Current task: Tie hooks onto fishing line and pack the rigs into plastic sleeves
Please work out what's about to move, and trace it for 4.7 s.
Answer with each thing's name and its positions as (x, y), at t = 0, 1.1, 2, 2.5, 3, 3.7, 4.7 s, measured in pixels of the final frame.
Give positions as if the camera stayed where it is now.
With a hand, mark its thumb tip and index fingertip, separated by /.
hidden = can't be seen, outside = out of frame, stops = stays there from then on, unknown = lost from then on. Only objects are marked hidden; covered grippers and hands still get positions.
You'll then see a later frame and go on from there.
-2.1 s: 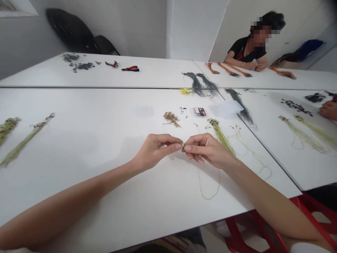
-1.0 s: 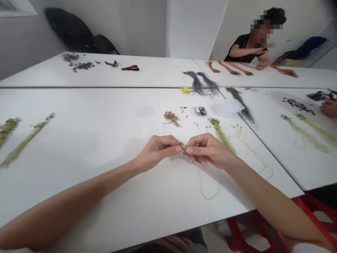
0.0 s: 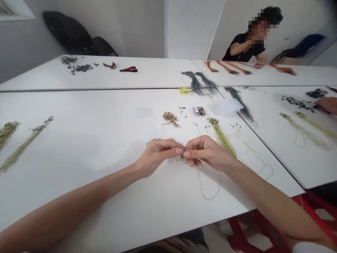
coiled green fishing line rig: (183, 152) (181, 148) (184, 142) (183, 144) (183, 144) (181, 143) (186, 136)
left hand: (183, 151)/(186, 155) (183, 146)/(187, 159) (183, 148)/(189, 149) (184, 150)/(187, 157) (184, 151)/(186, 159) (181, 147)/(180, 158) (177, 140)/(178, 145)
right hand: (185, 156)/(188, 160) (182, 153)/(183, 155) (186, 142)/(186, 145) (185, 144)/(185, 146) (185, 144)/(185, 147) (182, 143)/(182, 146) (188, 134)/(188, 137)

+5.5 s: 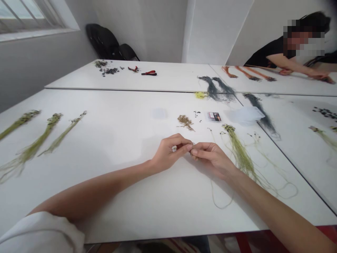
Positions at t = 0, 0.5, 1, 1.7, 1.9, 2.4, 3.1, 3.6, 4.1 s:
coiled green fishing line rig: (193, 149) (194, 144) (193, 143) (192, 144) (192, 144) (193, 145) (193, 145) (197, 141) (198, 142)
left hand: (191, 146)/(194, 149) (192, 143)/(193, 146) (193, 141)/(193, 145) (192, 142)/(193, 147) (192, 142)/(193, 146) (193, 143)/(195, 146) (192, 141)/(194, 144) (196, 144)/(201, 148) (198, 147)/(201, 152)
right hand: (192, 152)/(194, 156) (197, 146)/(197, 147) (195, 146)/(195, 147) (194, 147)/(193, 147) (193, 147)/(193, 147) (193, 148)/(192, 148) (195, 146)/(195, 148) (198, 142)/(198, 144) (198, 142)/(199, 146)

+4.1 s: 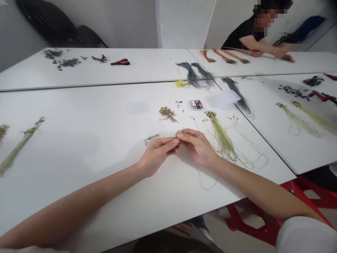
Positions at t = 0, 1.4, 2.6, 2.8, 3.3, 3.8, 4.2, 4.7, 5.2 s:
coiled green fishing line rig: (179, 136) (179, 136) (181, 135) (179, 139) (172, 155) (169, 179) (164, 173) (163, 164) (166, 164)
left hand: (179, 141)/(183, 146) (177, 139)/(181, 147) (172, 136)/(177, 140) (170, 135)/(175, 135) (162, 158)/(170, 149) (165, 181)/(174, 184) (161, 173)/(168, 177) (161, 166)/(166, 169) (162, 166)/(167, 167)
right hand: (179, 136)/(181, 140) (180, 136)/(180, 138) (183, 135)/(183, 137) (180, 139)/(180, 142) (174, 159)/(180, 149) (168, 183)/(167, 165) (166, 175)/(171, 164) (169, 168)/(162, 165) (171, 165)/(169, 166)

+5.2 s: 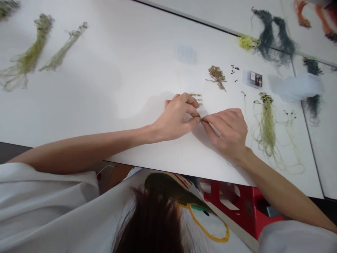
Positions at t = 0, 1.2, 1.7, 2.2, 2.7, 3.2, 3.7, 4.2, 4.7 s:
coiled green fishing line rig: (201, 119) (197, 107) (194, 102) stops
left hand: (197, 119)/(200, 123) (195, 107)/(193, 114) (192, 102)/(190, 109) (192, 105)/(190, 113) (193, 104)/(189, 113) (192, 104)/(188, 112) (191, 105)/(187, 113) (191, 103)/(187, 112) (192, 104)/(190, 106)
right hand: (206, 123)/(203, 123) (202, 109)/(198, 110) (198, 112)/(195, 105) (199, 115)/(194, 109) (200, 113)/(194, 110) (199, 112)/(194, 111) (197, 108)/(193, 110) stops

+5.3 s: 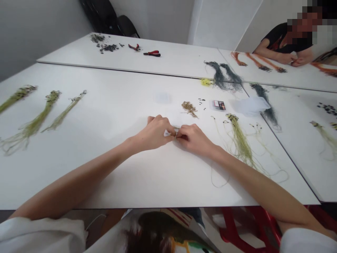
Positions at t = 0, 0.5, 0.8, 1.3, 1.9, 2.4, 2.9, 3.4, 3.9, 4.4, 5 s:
left hand: (174, 136)/(175, 140) (174, 137)/(176, 140) (174, 136)/(174, 139) (175, 137)/(173, 138) (169, 131)/(170, 130) (169, 136)/(164, 127) (166, 137)/(169, 126) (164, 133)/(168, 126) (166, 134)/(168, 128) (167, 138)/(172, 123) (169, 138)/(170, 123)
right hand: (180, 138)/(178, 142) (179, 139)/(178, 141) (180, 139)/(178, 142) (181, 141)/(177, 143) (180, 143)/(177, 142) (189, 129)/(190, 119) (193, 124)/(195, 111) (187, 135)/(182, 132) (181, 146)/(176, 147) (182, 146)/(175, 144) (171, 165)/(168, 163)

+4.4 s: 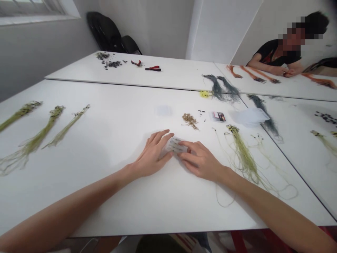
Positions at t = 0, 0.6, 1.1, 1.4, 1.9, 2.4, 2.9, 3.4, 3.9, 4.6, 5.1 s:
clear plastic case with rigs: (177, 146) (177, 146) (199, 102) (218, 110) (216, 114) stops
empty clear plastic case: (164, 110) (164, 110) (164, 110) (164, 110) (162, 109) (160, 109) (193, 139) (183, 141) (191, 140) (185, 146) (183, 151)
left hand: (171, 152)/(175, 137) (172, 151)/(173, 136) (197, 107)/(194, 95) (217, 115)/(216, 103) (194, 112)/(194, 99) (167, 115)/(164, 102) (186, 151)/(191, 127) (183, 144)/(178, 142) (186, 152)/(188, 146) (180, 152)/(186, 148) (176, 158)/(187, 146)
right hand: (186, 160)/(179, 158) (175, 183)/(172, 179) (171, 183)/(166, 171) (170, 182)/(166, 169) (170, 181)/(166, 169) (174, 174)/(168, 165) (199, 137)/(184, 134) (181, 159)/(187, 129) (193, 140)/(191, 127) (182, 156)/(191, 126) (180, 161)/(185, 130)

